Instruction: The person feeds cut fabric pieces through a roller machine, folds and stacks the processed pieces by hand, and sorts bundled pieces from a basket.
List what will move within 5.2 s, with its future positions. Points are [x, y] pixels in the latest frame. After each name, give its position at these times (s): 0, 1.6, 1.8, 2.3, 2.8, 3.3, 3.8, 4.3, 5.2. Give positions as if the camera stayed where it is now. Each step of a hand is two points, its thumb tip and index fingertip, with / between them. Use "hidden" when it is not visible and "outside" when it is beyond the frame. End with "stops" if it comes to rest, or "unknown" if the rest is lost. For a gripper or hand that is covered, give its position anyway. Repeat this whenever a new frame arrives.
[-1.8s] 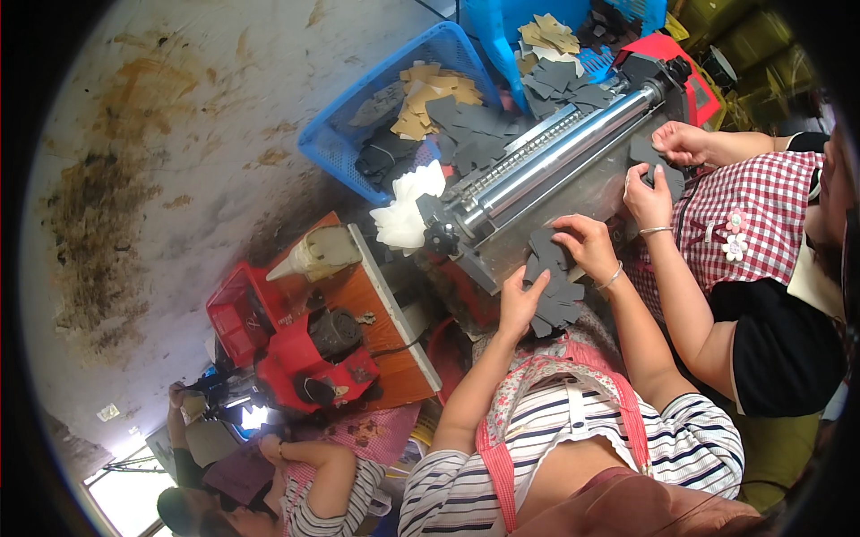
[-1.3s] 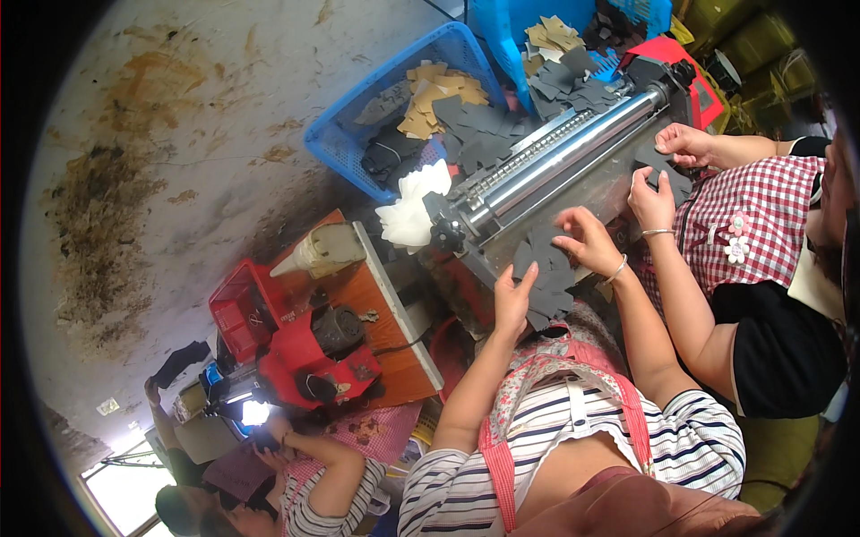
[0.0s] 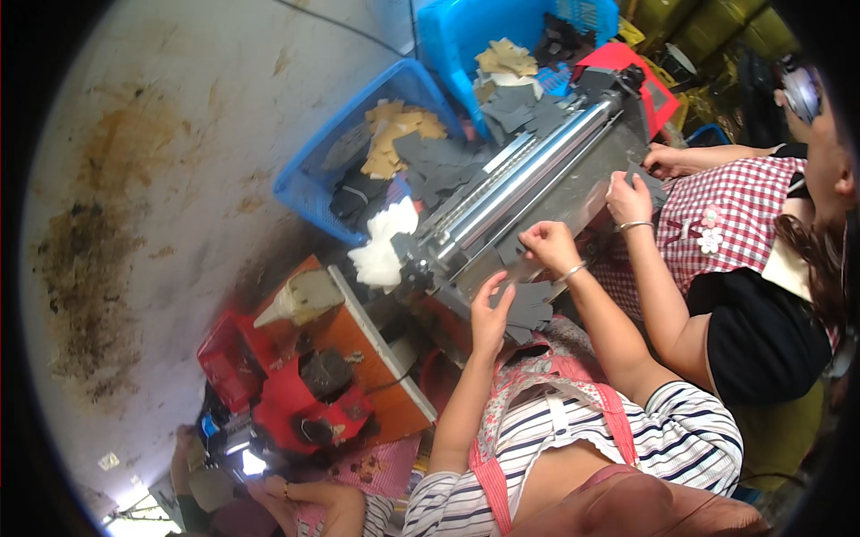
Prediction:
stack of grey fabric pieces: [525, 303] [521, 310] [524, 311] [522, 298] [521, 285] [522, 292] [519, 293] [519, 284] [525, 286]
left hand: [511, 286]/[508, 279] [520, 296]/[512, 283] [522, 300]/[513, 287] [509, 279]/[503, 275] [513, 275]/[508, 267] [509, 272]/[506, 267] stops
right hand: [520, 240]/[527, 243] [516, 263]/[533, 255] [521, 252]/[535, 247] [522, 245]/[533, 253] [530, 269]/[535, 262] [526, 267]/[527, 257] [529, 251]/[536, 250] [524, 247]/[532, 243] [521, 232]/[530, 233]

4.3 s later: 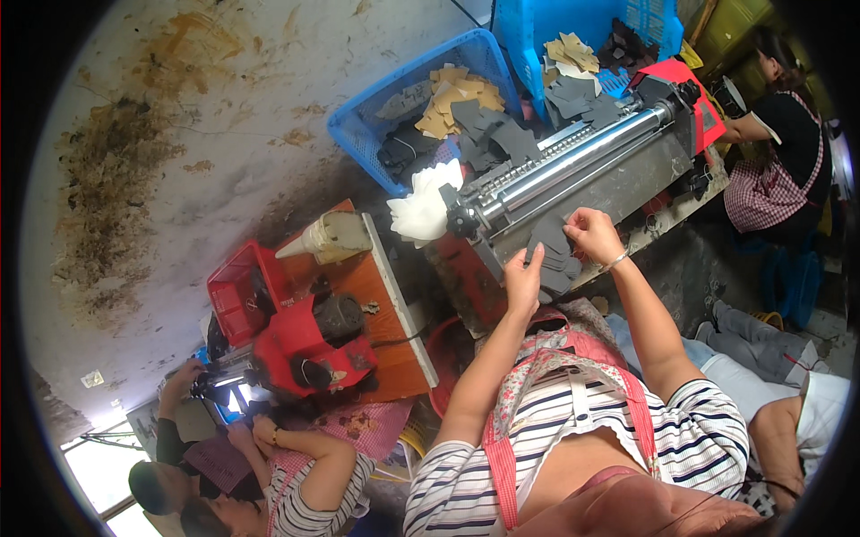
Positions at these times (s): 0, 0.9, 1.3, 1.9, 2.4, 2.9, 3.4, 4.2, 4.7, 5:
stack of grey fabric pieces: [552, 260] [558, 262] [558, 264] [565, 268] [559, 279] [552, 283] [553, 258] [547, 258] [545, 263] [545, 266]
left hand: [541, 245]/[545, 247] [546, 242]/[550, 248] [546, 240]/[549, 249] [557, 249]/[556, 246] [553, 250]/[556, 253] [546, 262]/[543, 253] [552, 252]/[547, 239] [543, 254]/[544, 249] stops

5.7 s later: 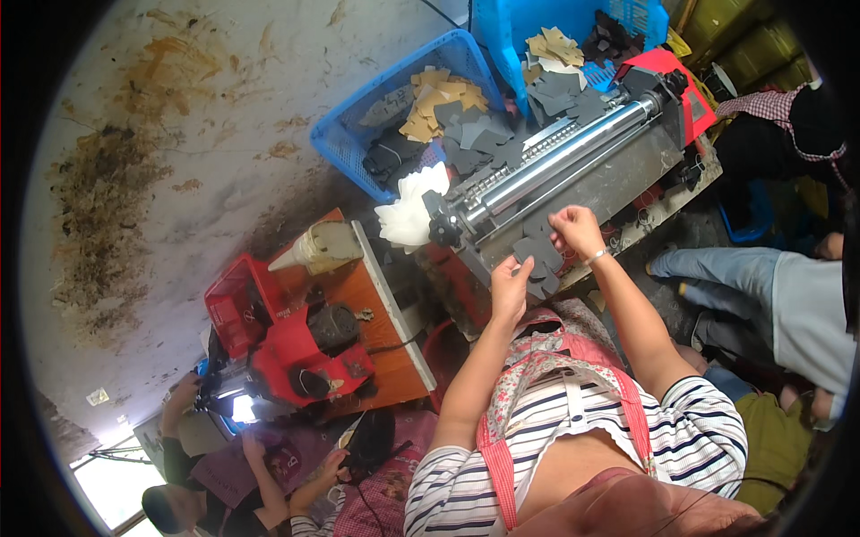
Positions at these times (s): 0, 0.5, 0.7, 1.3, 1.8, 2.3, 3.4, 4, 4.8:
loose heap of grey fabric pieces: [477, 138] [477, 138] [477, 138] [477, 138] [477, 138] [477, 138] [452, 100] [432, 117] [432, 117]
left hand: [530, 257]/[531, 249] [524, 251]/[532, 248] [526, 255]/[532, 250] [524, 252]/[530, 249] [529, 250]/[529, 240] [532, 263]/[512, 242] [459, 127]/[435, 100] [470, 193]/[460, 184] [543, 353]/[539, 361]
right hand: [549, 218]/[555, 226] [550, 233]/[556, 235] [549, 230]/[556, 232] [546, 222]/[557, 234] [550, 218]/[558, 230] [552, 214]/[557, 223] [465, 130]/[467, 89] [472, 97]/[470, 77] [558, 316]/[558, 309]

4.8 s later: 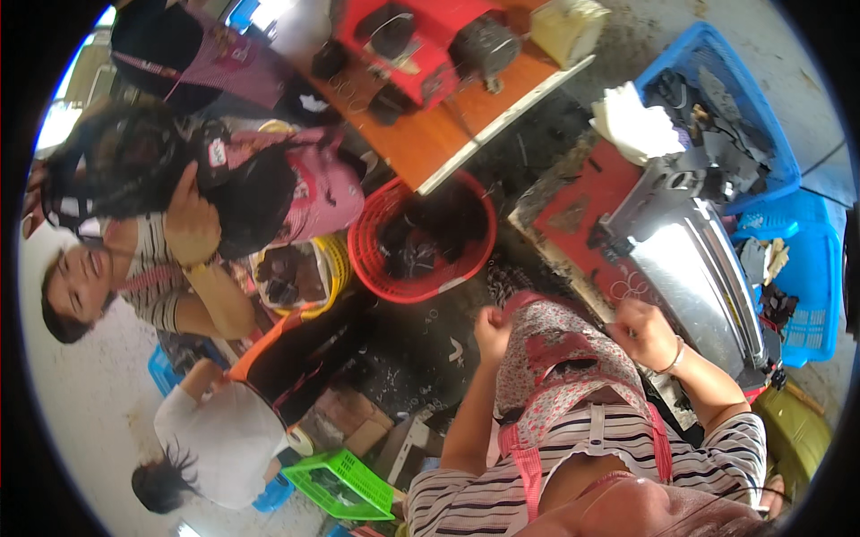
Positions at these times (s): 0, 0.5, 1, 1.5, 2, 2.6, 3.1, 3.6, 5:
banded bundle of dark fabric pieces: hidden hidden hidden [423, 264] [426, 264] [429, 282] [442, 288] [439, 288] [436, 280]
banded bundle of dark fabric pieces: hidden hidden hidden [461, 248] [454, 264] [436, 281] [445, 282] [442, 279] hidden
left hand: [512, 312]/[501, 311] [485, 329]/[482, 324] [436, 283]/[429, 278] [435, 268]/[418, 268] [420, 269]/[425, 267] [439, 286]/[425, 283] [454, 287]/[439, 290] [451, 286]/[435, 289] [439, 289]/[432, 279]
right hand: [616, 329]/[625, 328] [517, 314]/[527, 312] [466, 269]/[473, 269] [452, 256]/[466, 252] [452, 259]/[454, 253] [460, 240]/[455, 236] [459, 233]/[453, 227] [458, 229]/[450, 220] [421, 220]/[409, 208]

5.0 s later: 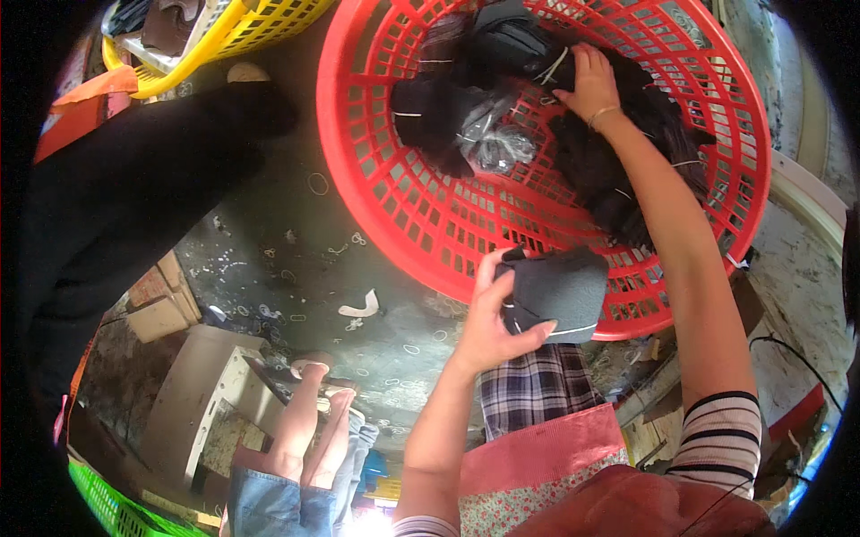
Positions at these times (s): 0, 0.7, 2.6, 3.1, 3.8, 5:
banded bundle of dark fabric pieces: [554, 293] [545, 289] [558, 275] [581, 302] hidden [787, 477]
banded bundle of long grey fabric pieces: [542, 56] [500, 82] [534, 105] [534, 105] hidden hidden
left hand: [549, 328]/[540, 272] [545, 326]/[532, 270] [565, 307]/[540, 264] [581, 335]/[561, 292] unknown
right hand: [561, 89]/[576, 53] [479, 128]/[518, 105] [552, 177]/[556, 165] [623, 259]/[613, 245] unknown

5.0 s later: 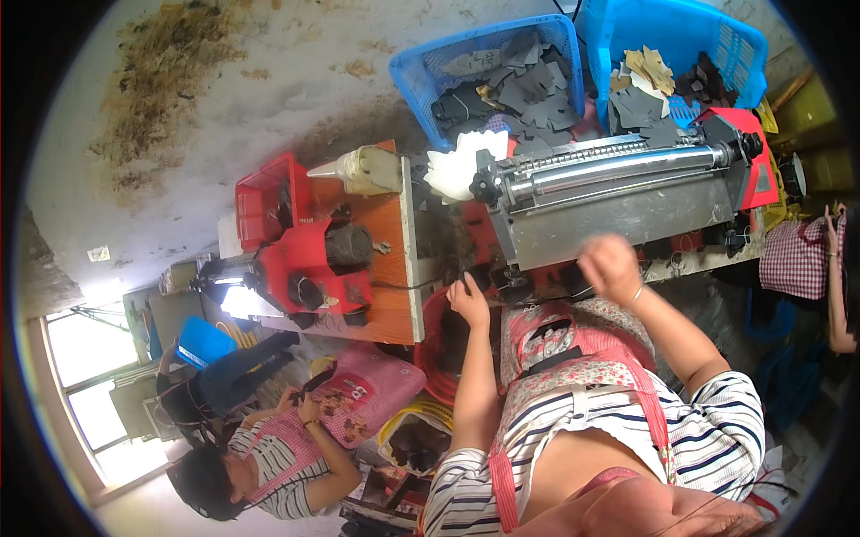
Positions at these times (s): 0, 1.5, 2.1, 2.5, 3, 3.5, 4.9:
loose heap of grey fabric pieces: [537, 97] [537, 97] [537, 97] [535, 98] [529, 87] [524, 82] [519, 71]
banded bundle of dark fabric pieces: [473, 282] [511, 292] [500, 277] [495, 264] [495, 263] [493, 259] [454, 179]
left hand: [468, 275]/[467, 280] [490, 285]/[498, 287] [483, 274]/[489, 277] [476, 260]/[483, 262] [479, 256]/[483, 260] [478, 252]/[484, 258] [434, 175]/[439, 169]
right hand: [589, 262]/[591, 245] [575, 166]/[592, 159] [597, 155]/[595, 151] [542, 156]/[538, 156] [509, 79]/[507, 64] [507, 68]/[510, 60] [506, 102]/[499, 96]

